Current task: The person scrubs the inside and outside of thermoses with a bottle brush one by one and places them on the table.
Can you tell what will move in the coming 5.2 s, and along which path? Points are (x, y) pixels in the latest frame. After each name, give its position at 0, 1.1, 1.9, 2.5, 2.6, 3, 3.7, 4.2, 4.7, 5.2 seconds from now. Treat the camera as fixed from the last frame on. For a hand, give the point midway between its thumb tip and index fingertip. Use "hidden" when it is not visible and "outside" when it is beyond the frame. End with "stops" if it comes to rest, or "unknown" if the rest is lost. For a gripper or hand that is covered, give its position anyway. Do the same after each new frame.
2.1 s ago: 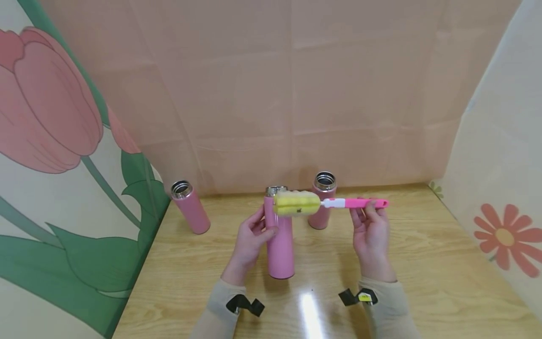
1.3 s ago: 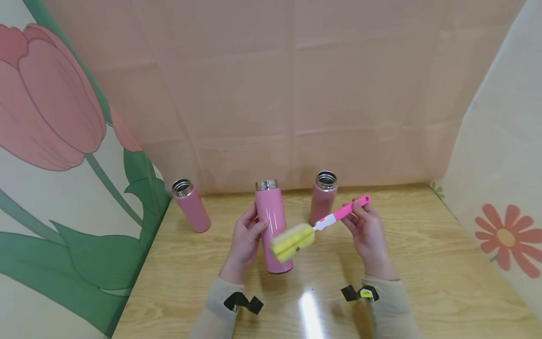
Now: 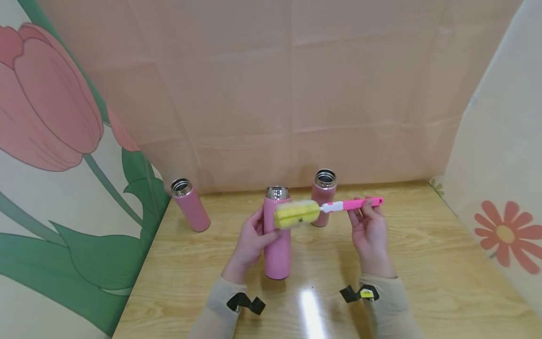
bottle brush with pink handle and yellow sponge: (329, 208) (333, 203) (331, 203) (326, 209) (326, 210) (324, 223) (323, 228) (330, 209) (328, 207) (331, 202)
left hand: (286, 215) (285, 214) (285, 214) (283, 213) (283, 212) (280, 211) (276, 206) (282, 209) (281, 210) (286, 213)
right hand: (376, 198) (381, 198) (380, 198) (374, 197) (373, 197) (364, 198) (359, 200) (376, 197) (375, 197) (381, 198)

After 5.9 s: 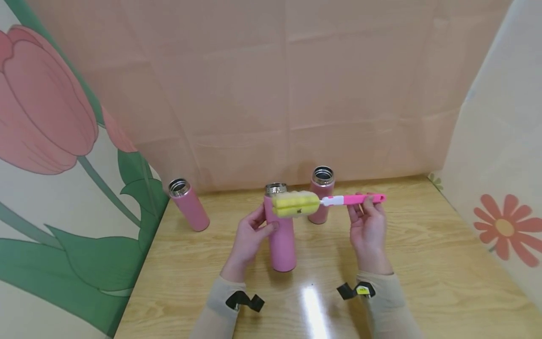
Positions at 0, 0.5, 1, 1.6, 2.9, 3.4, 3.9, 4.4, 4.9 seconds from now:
pink thermos: (280, 230) (273, 222) (265, 217) (256, 209) (265, 210) (265, 211) (265, 211) (278, 208) (284, 200)
bottle brush with pink handle and yellow sponge: (329, 202) (323, 216) (321, 225) (319, 229) (319, 238) (319, 239) (326, 237) (349, 231) (356, 232)
left hand: (284, 211) (275, 207) (265, 200) (252, 192) (263, 193) (263, 194) (263, 195) (281, 197) (291, 193)
right hand: (378, 194) (365, 195) (357, 197) (359, 205) (360, 218) (360, 218) (367, 217) (391, 214) (399, 217)

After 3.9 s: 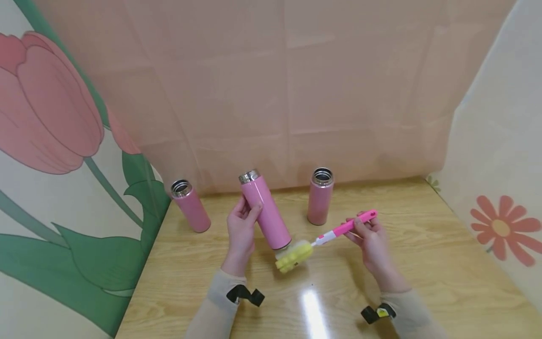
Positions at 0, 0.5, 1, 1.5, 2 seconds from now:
pink thermos: (266, 211) (279, 208) (285, 201) (288, 199) (289, 199)
bottle brush with pink handle and yellow sponge: (326, 237) (348, 231) (355, 232) stops
left hand: (264, 195) (281, 197) (291, 194) stops
right hand: (366, 217) (389, 214) (397, 217) stops

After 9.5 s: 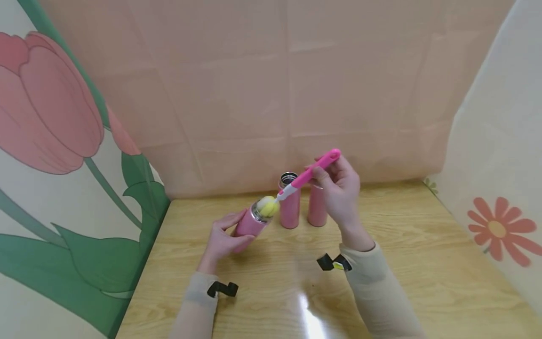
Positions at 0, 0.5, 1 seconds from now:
pink thermos: (251, 226) (256, 229) (263, 233)
bottle brush with pink handle and yellow sponge: (288, 191) (287, 201) (277, 212)
left hand: (259, 224) (265, 226) (272, 228)
right hand: (324, 165) (321, 182) (294, 202)

